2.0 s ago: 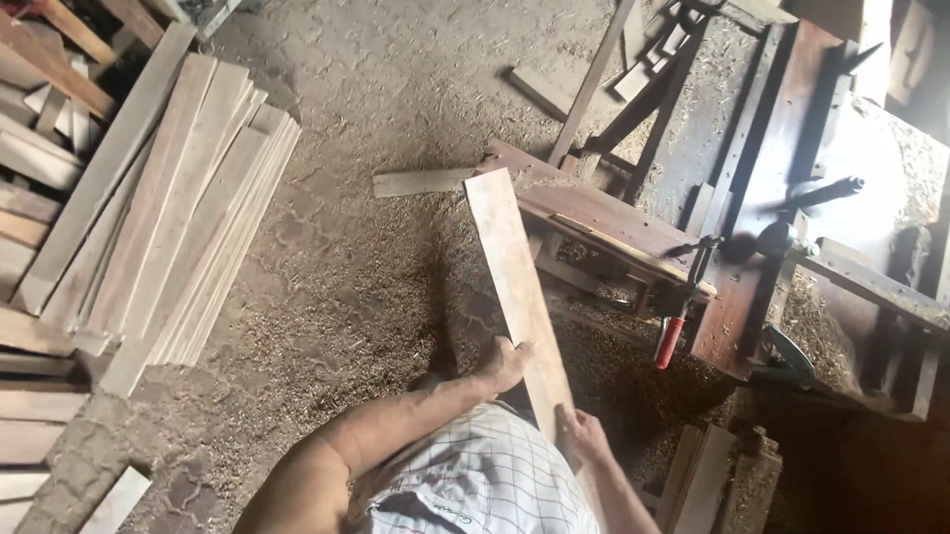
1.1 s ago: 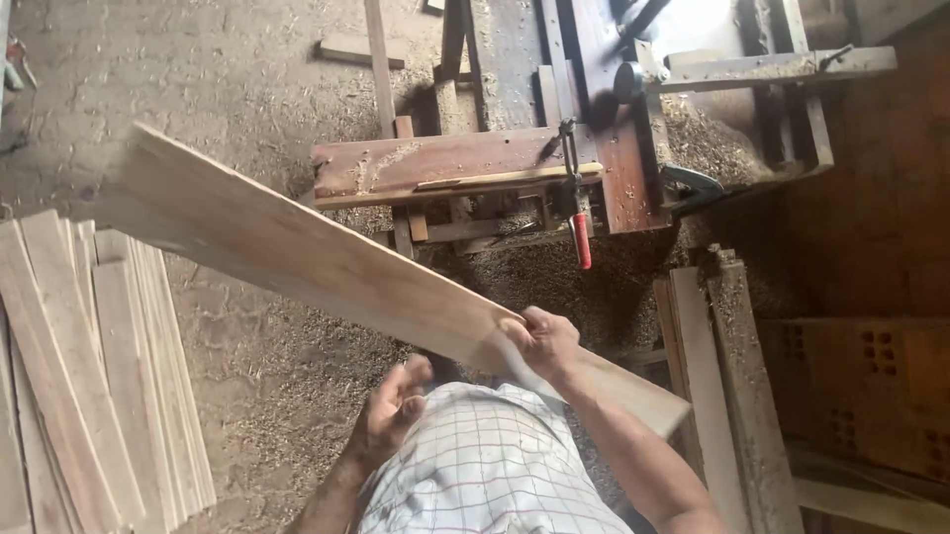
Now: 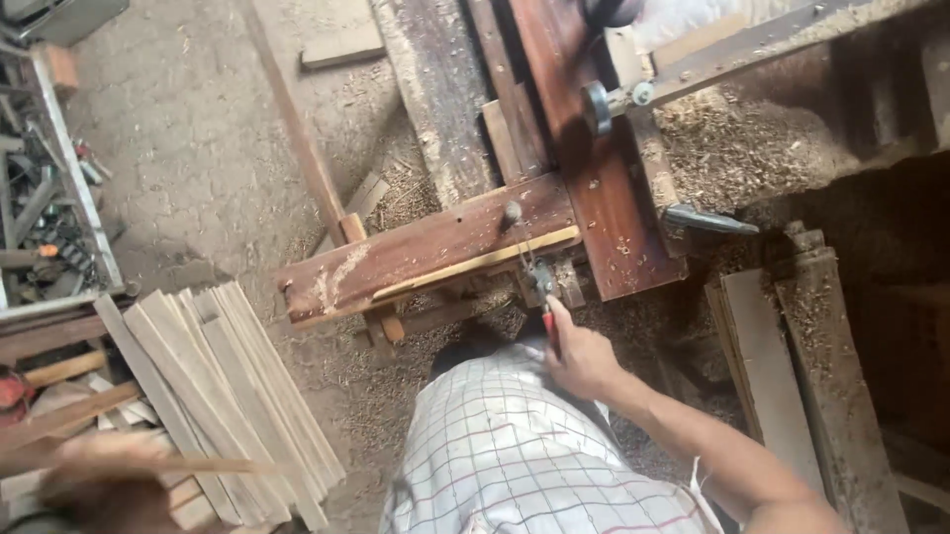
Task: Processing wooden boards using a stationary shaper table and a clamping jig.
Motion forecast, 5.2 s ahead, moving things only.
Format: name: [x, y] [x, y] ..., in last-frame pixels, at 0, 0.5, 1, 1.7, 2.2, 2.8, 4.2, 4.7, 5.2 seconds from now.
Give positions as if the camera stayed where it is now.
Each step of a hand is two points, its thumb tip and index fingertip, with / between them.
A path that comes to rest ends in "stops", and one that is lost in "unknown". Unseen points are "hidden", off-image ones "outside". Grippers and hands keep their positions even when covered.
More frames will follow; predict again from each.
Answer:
long pale wooden board: [82, 466] [320, 312] [364, 285] [381, 279] [384, 290] [320, 297] [362, 289] [355, 293] [356, 294]
red-handled toggle clamp: [539, 279] [532, 285] [525, 293] [525, 293] [531, 293] [532, 289] [532, 289] [524, 298] [542, 306]
left hand: [133, 477]/[139, 464] [367, 261]/[348, 283] [441, 240]/[409, 263] [476, 295]/[458, 248] [483, 282]/[453, 247] [386, 271]/[355, 257] [478, 298]/[469, 258] stops
right hand: [545, 352]/[551, 305] [542, 327]/[540, 306] [536, 245]/[541, 235] [518, 211]/[522, 184] [549, 331]/[550, 315] [569, 268]/[580, 245] [515, 242]/[533, 200] [519, 359]/[539, 315] [523, 347]/[542, 343]

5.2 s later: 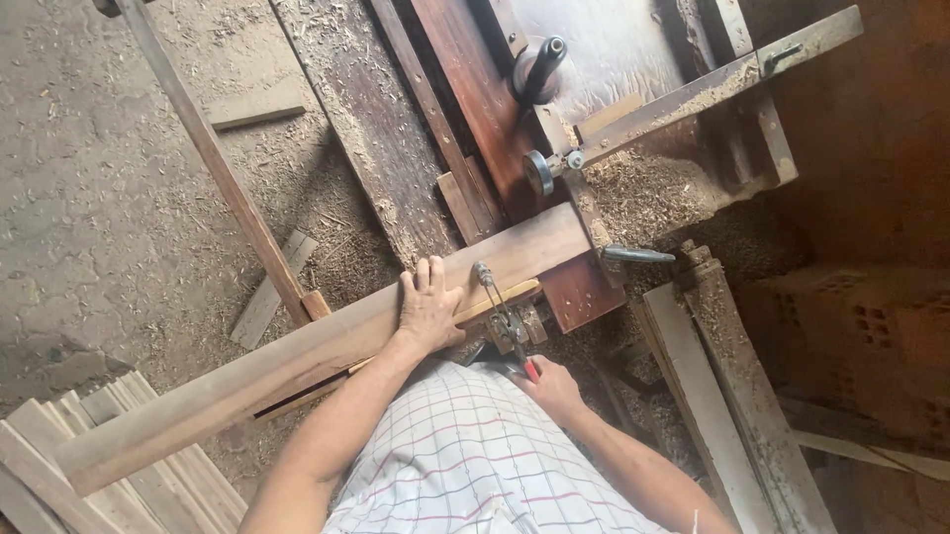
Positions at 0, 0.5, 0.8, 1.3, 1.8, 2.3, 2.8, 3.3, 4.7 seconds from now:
long pale wooden board: [338, 344] [348, 328] [338, 270] [310, 209] [308, 193] [319, 177] [315, 175] [315, 175] [251, 159]
reddish wooden sliding jig: [460, 314] [451, 314] [435, 249] [415, 175] [409, 152] [415, 140] [416, 138] [413, 139] [311, 134]
red-handled toggle clamp: [511, 326] [453, 283] [453, 283] [453, 283] [453, 283] [453, 283] [453, 283] [453, 283] [486, 158]
left hand: [463, 334]/[452, 298] [437, 344]/[426, 304] [401, 299]/[389, 262] [384, 247]/[368, 212] [382, 237]/[365, 202] [381, 226]/[365, 193] [381, 222]/[365, 189] [378, 218]/[361, 186] [377, 164]/[358, 134]
right hand: [511, 377]/[525, 370] [522, 283]/[531, 262] [468, 218]/[471, 176] [448, 159]/[458, 117] [446, 147]/[454, 106] [446, 136]/[451, 95] [443, 136]/[447, 94] [439, 129]/[445, 87] [468, 158]/[465, 170]

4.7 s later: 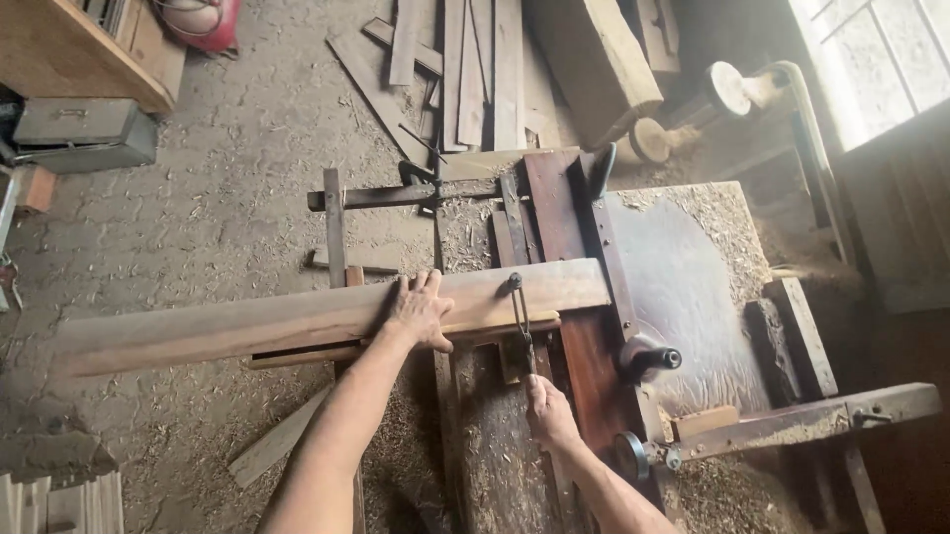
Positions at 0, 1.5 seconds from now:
long pale wooden board: [341, 316] outside
reddish wooden sliding jig: [416, 341] [409, 491]
red-handled toggle clamp: [527, 341] [568, 425]
left hand: [447, 355]/[439, 321] outside
right hand: [532, 382]/[523, 385] outside

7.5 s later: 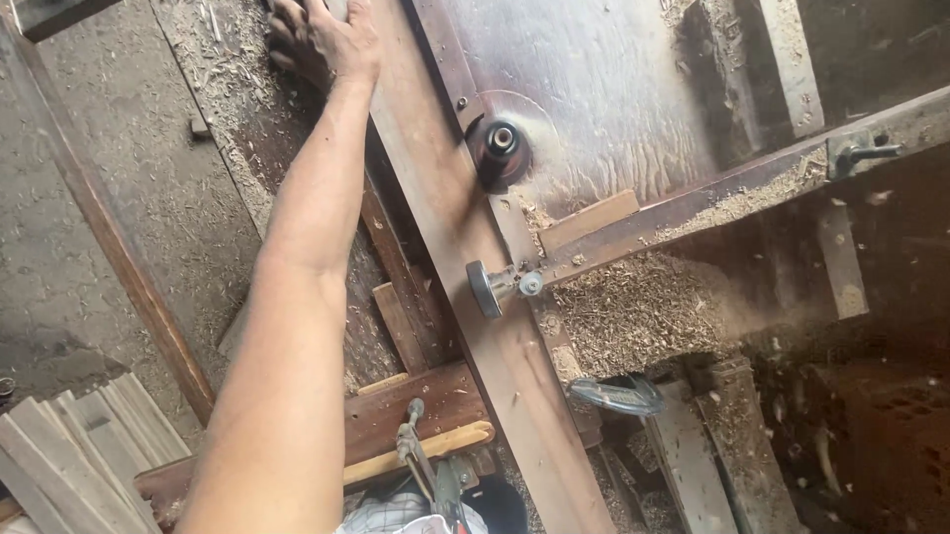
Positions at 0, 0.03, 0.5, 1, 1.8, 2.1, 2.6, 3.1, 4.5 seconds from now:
long pale wooden board: [460, 252] [458, 249] [453, 248] [444, 246] [480, 317] [453, 253] [403, 173] [373, 188] [409, 200]

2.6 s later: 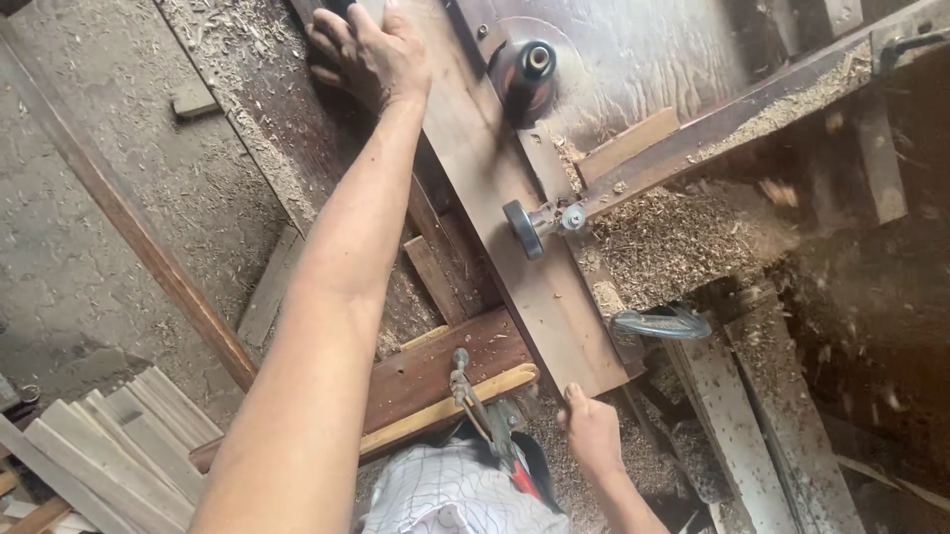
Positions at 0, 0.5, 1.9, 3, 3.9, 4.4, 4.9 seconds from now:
long pale wooden board: [468, 119] [446, 132] [469, 149] [435, 71] outside outside outside
reddish wooden sliding jig: [393, 398] [393, 398] [393, 398] [393, 398] [393, 398] [393, 398] [325, 392]
red-handled toggle clamp: [490, 420] [490, 420] [490, 420] [490, 420] [490, 420] [490, 420] [458, 403]
left hand: [387, 6]/[354, 4] outside [447, 113]/[414, 130] [391, 42]/[352, 54] [397, 119]/[380, 119] outside [415, 346]/[397, 321]
right hand: [573, 385]/[565, 421] [556, 360]/[545, 398] [506, 284]/[509, 285] [429, 159]/[437, 188] unknown

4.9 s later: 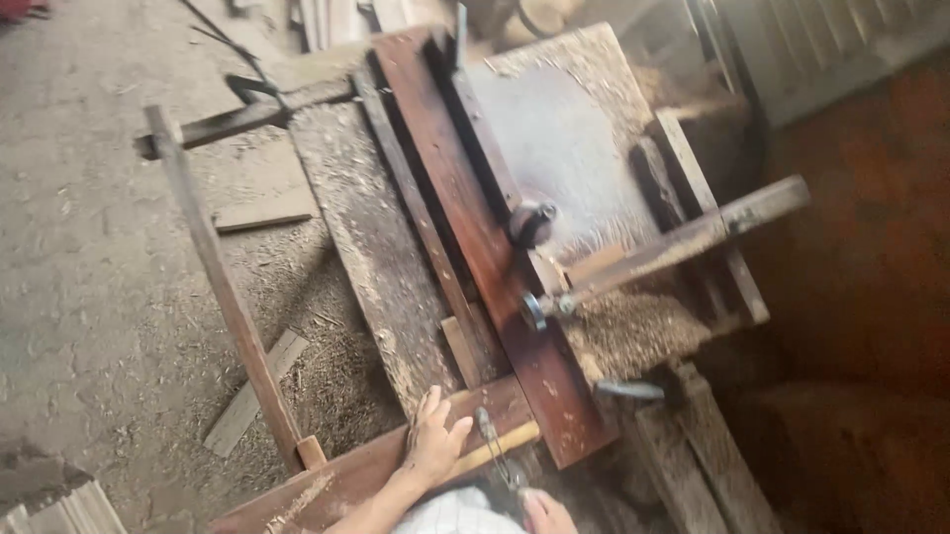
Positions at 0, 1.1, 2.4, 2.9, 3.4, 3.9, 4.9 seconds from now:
long pale wooden board: [735, 467] [735, 467] outside outside outside [392, 473] [318, 519]
reddish wooden sliding jig: [386, 467] hidden hidden [384, 407] stops
red-handled toggle clamp: [506, 470] hidden hidden [550, 514] stops
left hand: [465, 422]/[447, 402] [651, 460]/[651, 430] outside outside outside outside [292, 522]/outside
right hand: [524, 495]/[516, 497] outside outside outside outside outside [578, 522]/[593, 470]

